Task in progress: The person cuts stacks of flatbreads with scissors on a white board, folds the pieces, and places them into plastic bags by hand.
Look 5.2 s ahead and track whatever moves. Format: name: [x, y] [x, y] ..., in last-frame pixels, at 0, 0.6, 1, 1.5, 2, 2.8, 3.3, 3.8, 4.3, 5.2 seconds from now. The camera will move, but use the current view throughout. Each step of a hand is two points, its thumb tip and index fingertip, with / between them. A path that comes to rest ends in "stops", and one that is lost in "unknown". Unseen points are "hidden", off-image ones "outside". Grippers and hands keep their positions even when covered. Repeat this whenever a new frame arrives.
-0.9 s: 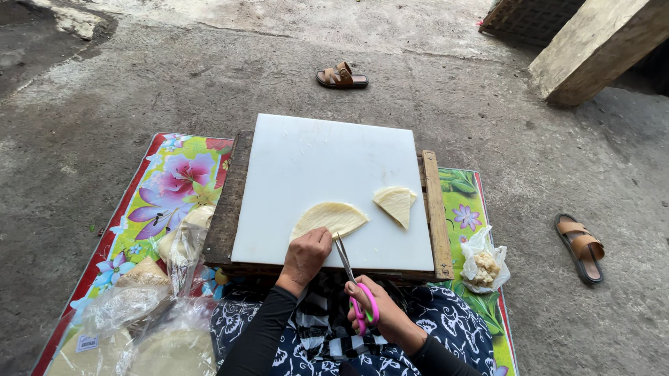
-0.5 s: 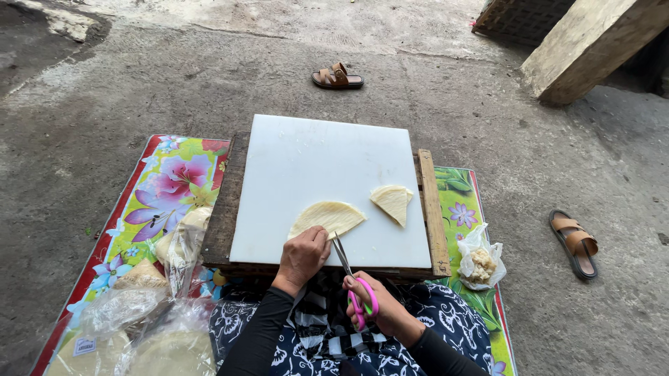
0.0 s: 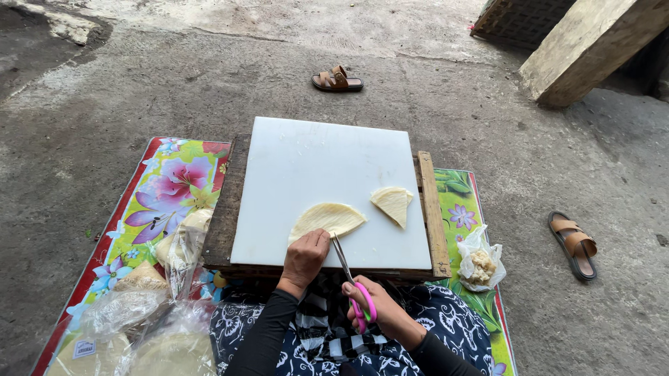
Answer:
pink-handled scissors: [351, 283] [348, 281] [349, 280] [350, 284] [343, 269] [342, 271] [338, 259] [337, 256] [334, 249] [341, 245]
left hand: [325, 237]/[324, 234] [326, 235]/[322, 231] [327, 241]/[324, 232] [327, 241]/[327, 234] [324, 243]/[327, 233] [326, 239]/[322, 214] stops
right hand: [346, 283]/[345, 296] [341, 281]/[342, 291] [343, 280]/[343, 290] [340, 284]/[343, 297] [331, 268]/[336, 285] [330, 271]/[336, 288] [325, 257]/[332, 275] [328, 252]/[334, 273] [321, 249]/[331, 266] [331, 247]/[336, 261]

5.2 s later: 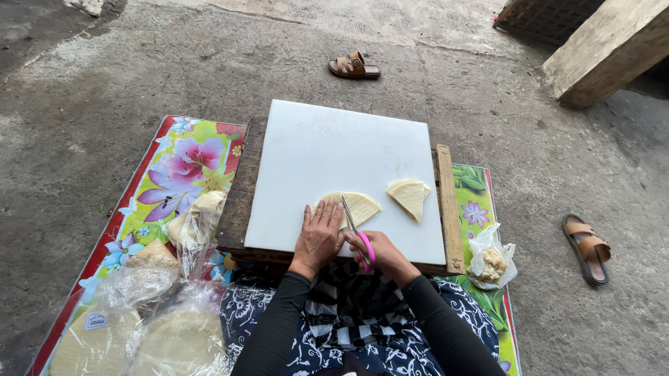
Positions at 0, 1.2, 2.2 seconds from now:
pink-handled scissors: [358, 234] [365, 289] [356, 282]
half-round flatbread stack: [339, 210] [323, 233] [321, 231]
left hand: [344, 230]/[338, 205] [328, 255]/[325, 247] [324, 252]/[323, 246]
right hand: [347, 235]/[351, 249] [360, 295]/[363, 304] [345, 291]/[353, 297]

